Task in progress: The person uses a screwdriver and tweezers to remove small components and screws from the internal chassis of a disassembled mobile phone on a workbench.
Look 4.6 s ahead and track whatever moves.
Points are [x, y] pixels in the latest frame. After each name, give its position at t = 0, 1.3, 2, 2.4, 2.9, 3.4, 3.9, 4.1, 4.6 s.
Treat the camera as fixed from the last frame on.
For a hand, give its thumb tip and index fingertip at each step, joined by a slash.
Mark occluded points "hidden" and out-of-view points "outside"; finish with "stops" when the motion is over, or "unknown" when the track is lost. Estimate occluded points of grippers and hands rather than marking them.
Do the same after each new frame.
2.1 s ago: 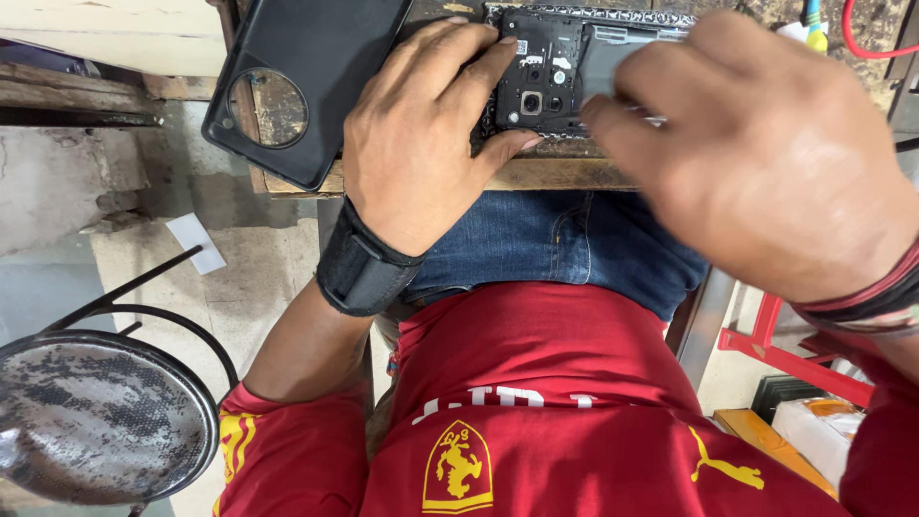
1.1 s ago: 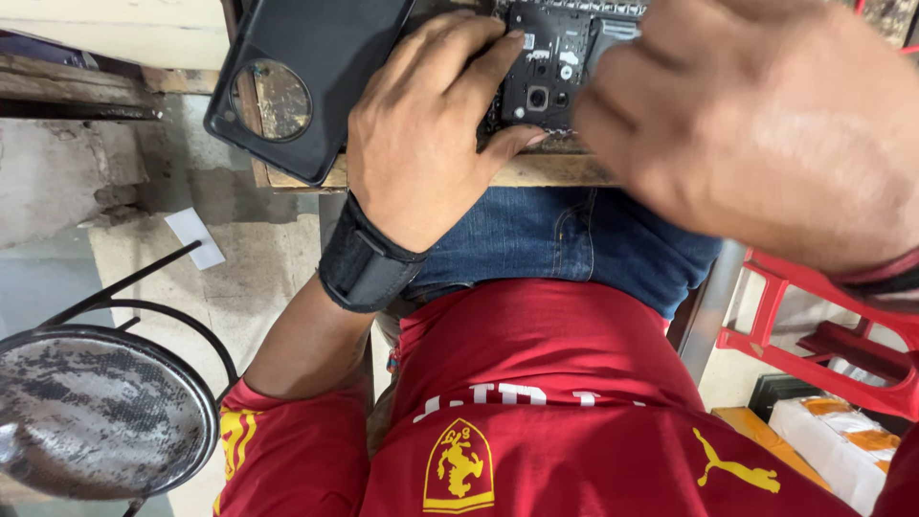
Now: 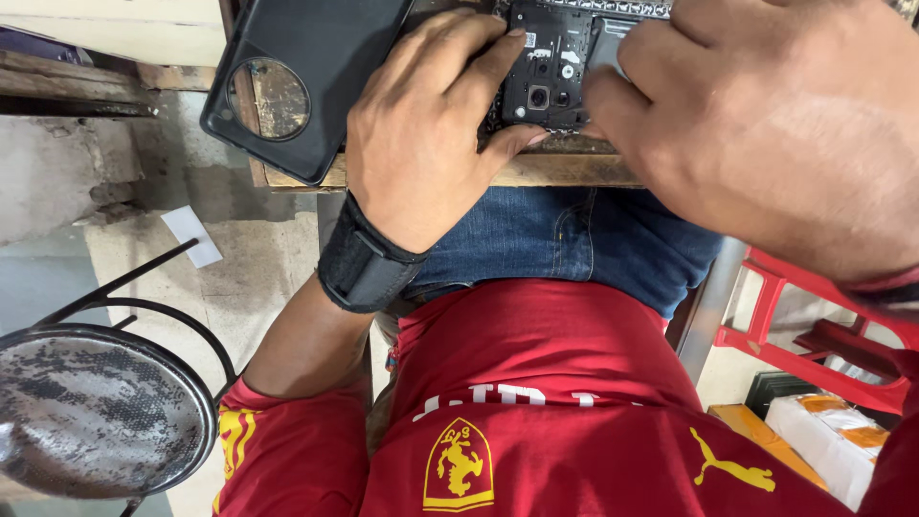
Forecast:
left hand: [530, 138]/[513, 42] [527, 139]/[517, 46] [536, 141]/[516, 48] [528, 138]/[515, 52] [536, 140]/[523, 59] [526, 130]/[528, 49] [526, 91]/[535, 14] [526, 92]/[538, 14] [529, 149]/[527, 69]
right hand: [639, 130]/[617, 93] [601, 120]/[606, 93] [600, 109]/[605, 72] [576, 136]/[588, 101] [584, 132]/[594, 99] [578, 142]/[595, 119] [571, 146]/[590, 95] [576, 109]/[592, 68] [568, 173]/[587, 134]

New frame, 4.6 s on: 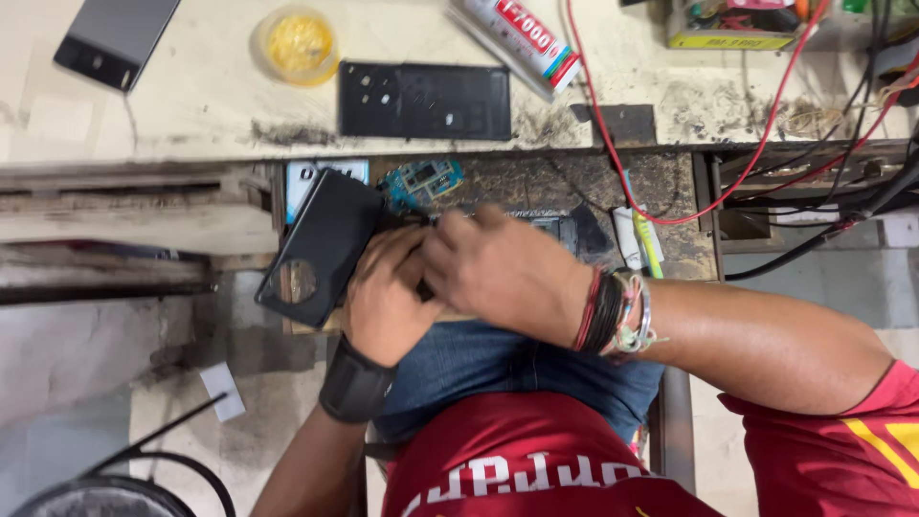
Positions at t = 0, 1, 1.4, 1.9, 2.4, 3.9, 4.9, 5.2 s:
silver precision screwdriver: hidden [462, 240] [457, 259] [443, 271] hidden hidden [426, 274] [429, 274]
right hand: [454, 293]/[461, 270] [472, 266]/[461, 259] [481, 261]/[470, 255] [472, 272]/[453, 268] [445, 296]/[443, 286] [453, 279]/[439, 268] stops

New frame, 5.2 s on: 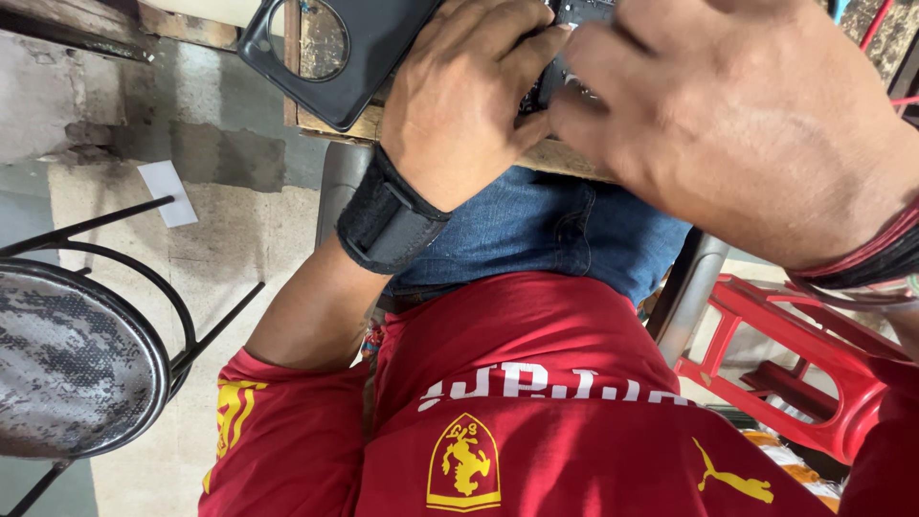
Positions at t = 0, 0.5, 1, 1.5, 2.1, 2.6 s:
silver precision screwdriver: [582, 89] [579, 97] [704, 69] [717, 70] [707, 81] [702, 82]
left hand: [547, 115]/[560, 31] [542, 115]/[560, 33] [557, 123]/[557, 41] [527, 102]/[550, 88] [540, 82]/[556, 66] [566, 83]/[565, 63]
right hand: [625, 109]/[610, 88] [620, 119]/[601, 104] [677, 110]/[639, 82] [712, 111]/[732, 85] [707, 114]/[725, 92] [705, 117]/[722, 92]

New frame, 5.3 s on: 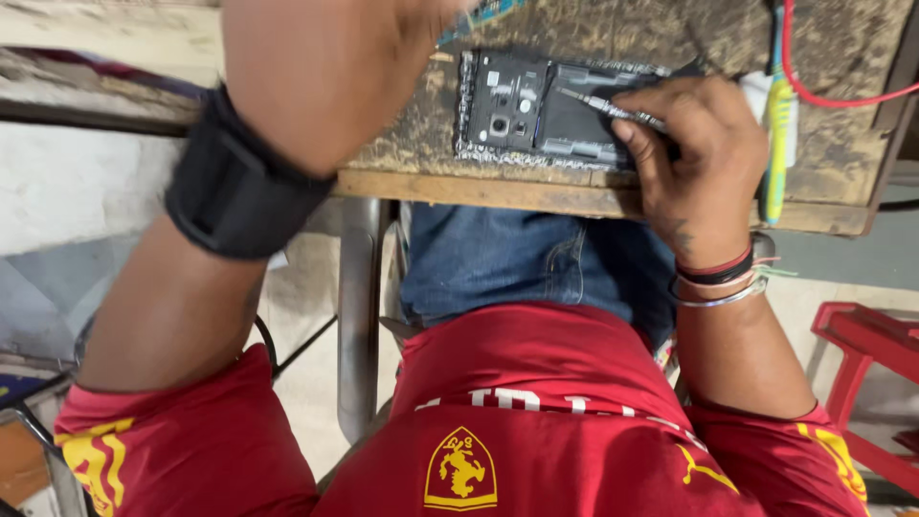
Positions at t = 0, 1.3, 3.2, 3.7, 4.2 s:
right hand: [623, 130]/[628, 116] [638, 141]/[639, 118] [631, 127]/[639, 114] stops

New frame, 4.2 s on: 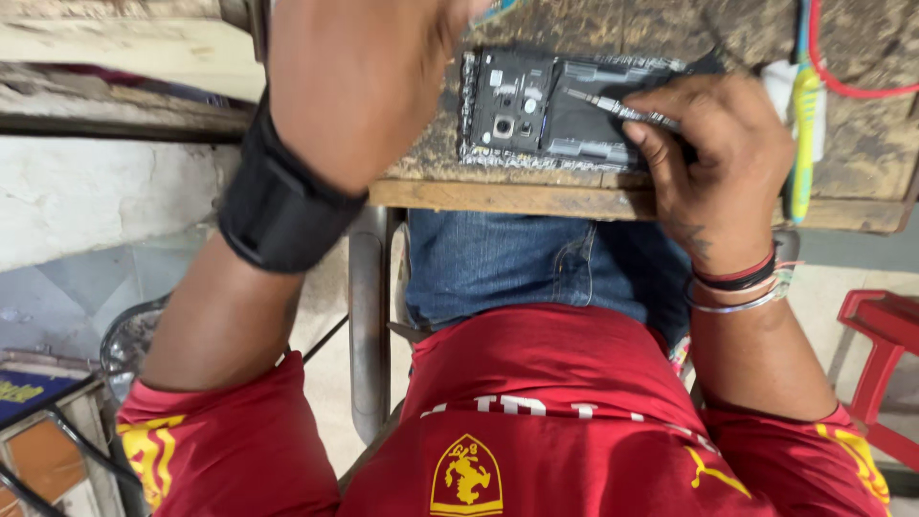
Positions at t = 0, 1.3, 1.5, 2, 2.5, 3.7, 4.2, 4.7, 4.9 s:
silver precision screwdriver: [626, 111] [629, 109] [630, 106] [625, 110] [630, 119] [629, 110] [687, 80] [691, 51] [692, 60]
right hand: [635, 130]/[643, 112] [647, 140]/[652, 114] [648, 140]/[655, 115] [636, 126]/[648, 102] [629, 133]/[644, 103] [629, 131]/[644, 106] [689, 104]/[689, 76] [707, 94]/[706, 55] [702, 98]/[705, 65]

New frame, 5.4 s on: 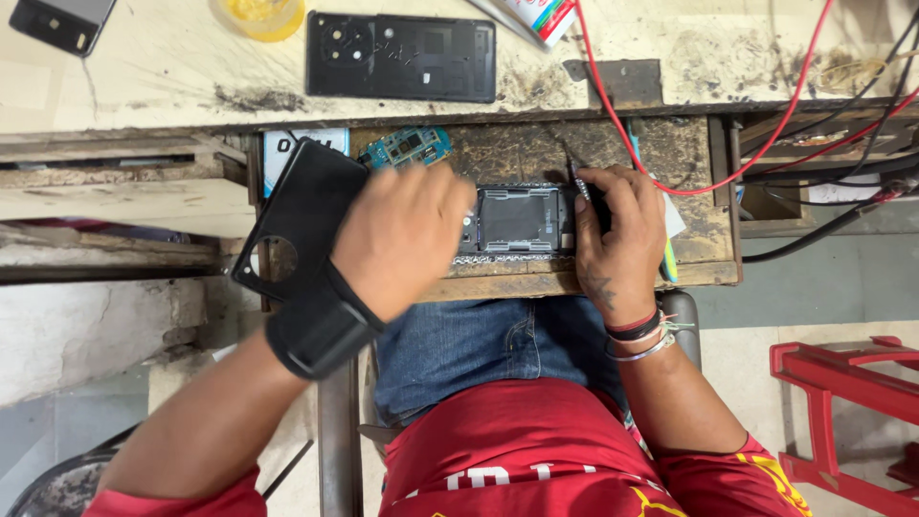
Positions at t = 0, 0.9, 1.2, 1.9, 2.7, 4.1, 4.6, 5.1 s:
left hand: [452, 212]/[449, 207] [416, 156]/[410, 153] [447, 215]/[444, 213] [467, 221]/[462, 216] [394, 59]/[393, 65] [484, 268]/[463, 166] [471, 235]/[449, 162] [421, 207]/[418, 201]
right hand: [583, 202]/[586, 175] [578, 200]/[580, 181] [581, 205]/[578, 180] [576, 193]/[581, 177] [581, 204]/[592, 187] outside [642, 160]/[645, 148] [589, 210]/[592, 192]

